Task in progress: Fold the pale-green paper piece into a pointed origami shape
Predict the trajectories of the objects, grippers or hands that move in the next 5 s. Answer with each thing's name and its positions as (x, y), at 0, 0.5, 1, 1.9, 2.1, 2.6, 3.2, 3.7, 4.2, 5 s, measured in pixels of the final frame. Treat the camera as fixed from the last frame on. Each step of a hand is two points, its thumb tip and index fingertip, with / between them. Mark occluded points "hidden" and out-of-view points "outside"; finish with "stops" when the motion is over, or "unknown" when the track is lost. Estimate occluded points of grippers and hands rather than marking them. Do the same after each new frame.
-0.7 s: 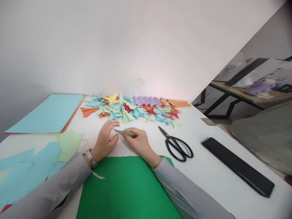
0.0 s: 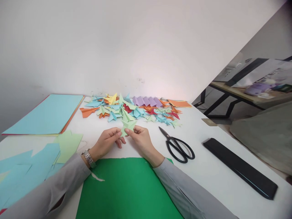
pale-green origami star: (127, 128) (128, 127) (128, 128) (128, 128) (127, 129) (126, 133) stops
left hand: (124, 132)/(123, 138) (120, 134)/(122, 124) (124, 135)/(128, 132) (125, 135)/(125, 135) (124, 134)/(124, 135) (125, 134)/(125, 135) (124, 133)/(123, 135) (124, 131)/(120, 134) (123, 130)/(118, 132) (123, 130)/(118, 132)

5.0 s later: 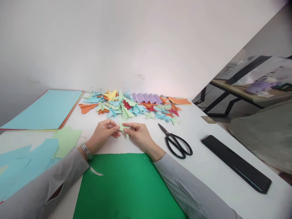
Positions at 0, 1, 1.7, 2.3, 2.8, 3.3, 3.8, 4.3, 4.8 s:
right hand: (122, 130)/(121, 125) (121, 130)/(122, 125) (122, 131)/(122, 124) (121, 131)/(121, 125) (122, 131)/(122, 126) (121, 130)/(121, 126) (122, 131)/(122, 127) (128, 122)/(127, 115) (120, 131)/(128, 134)

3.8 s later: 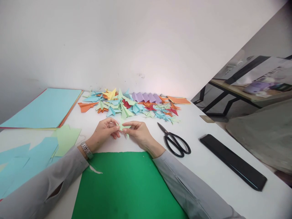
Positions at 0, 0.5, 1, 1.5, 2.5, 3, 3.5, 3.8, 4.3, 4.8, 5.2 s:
left hand: (123, 126)/(118, 125) (121, 125)/(115, 122) (122, 129)/(116, 123) (122, 130)/(120, 122) (124, 129)/(118, 125) (124, 129)/(120, 126) (120, 124)/(122, 122) (117, 123)/(119, 118) (123, 126)/(119, 121) (125, 131)/(119, 124) (123, 130)/(118, 124)
right hand: (122, 130)/(122, 126) (127, 120)/(126, 114) (119, 130)/(127, 133) (122, 130)/(129, 133) (121, 131)/(124, 135) (120, 133)/(123, 136) (120, 132)/(124, 136) (121, 132)/(125, 136) (126, 121)/(124, 133) (120, 129)/(123, 136) (120, 128)/(126, 134)

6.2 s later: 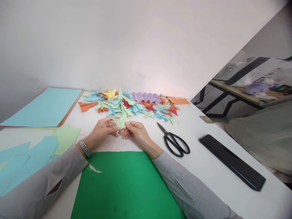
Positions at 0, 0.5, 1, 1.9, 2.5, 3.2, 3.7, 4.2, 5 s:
pale-green origami star: (121, 123) (122, 122) (122, 124) (121, 129) (122, 131) (122, 128) (122, 128) (122, 127) (122, 125)
left hand: (122, 127)/(121, 118) (122, 127)/(120, 117) (124, 131)/(122, 121) (121, 126)/(121, 113) (123, 134)/(121, 129) (123, 130)/(122, 126) (123, 131)/(120, 127) (122, 129)/(120, 127) (126, 130)/(120, 128)
right hand: (124, 122)/(124, 132) (122, 125)/(125, 131) (120, 129)/(124, 133) (119, 128)/(126, 133) (122, 122)/(126, 130) stops

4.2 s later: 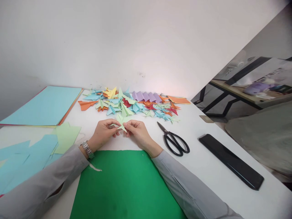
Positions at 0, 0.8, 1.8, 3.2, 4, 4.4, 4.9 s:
pale-green origami star: (122, 127) (122, 124) (122, 123) (125, 121) stops

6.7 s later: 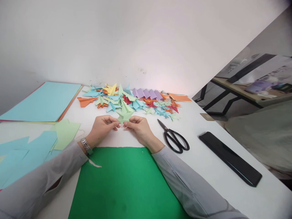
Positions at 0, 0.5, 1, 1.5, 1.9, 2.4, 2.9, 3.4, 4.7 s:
right hand: (122, 123)/(128, 122) (123, 122)/(128, 123) (123, 120)/(128, 124) (122, 123)/(132, 125) (121, 125)/(130, 125) (121, 125)/(125, 123) (122, 125)/(126, 122) (122, 125)/(128, 123) (122, 123)/(125, 129)

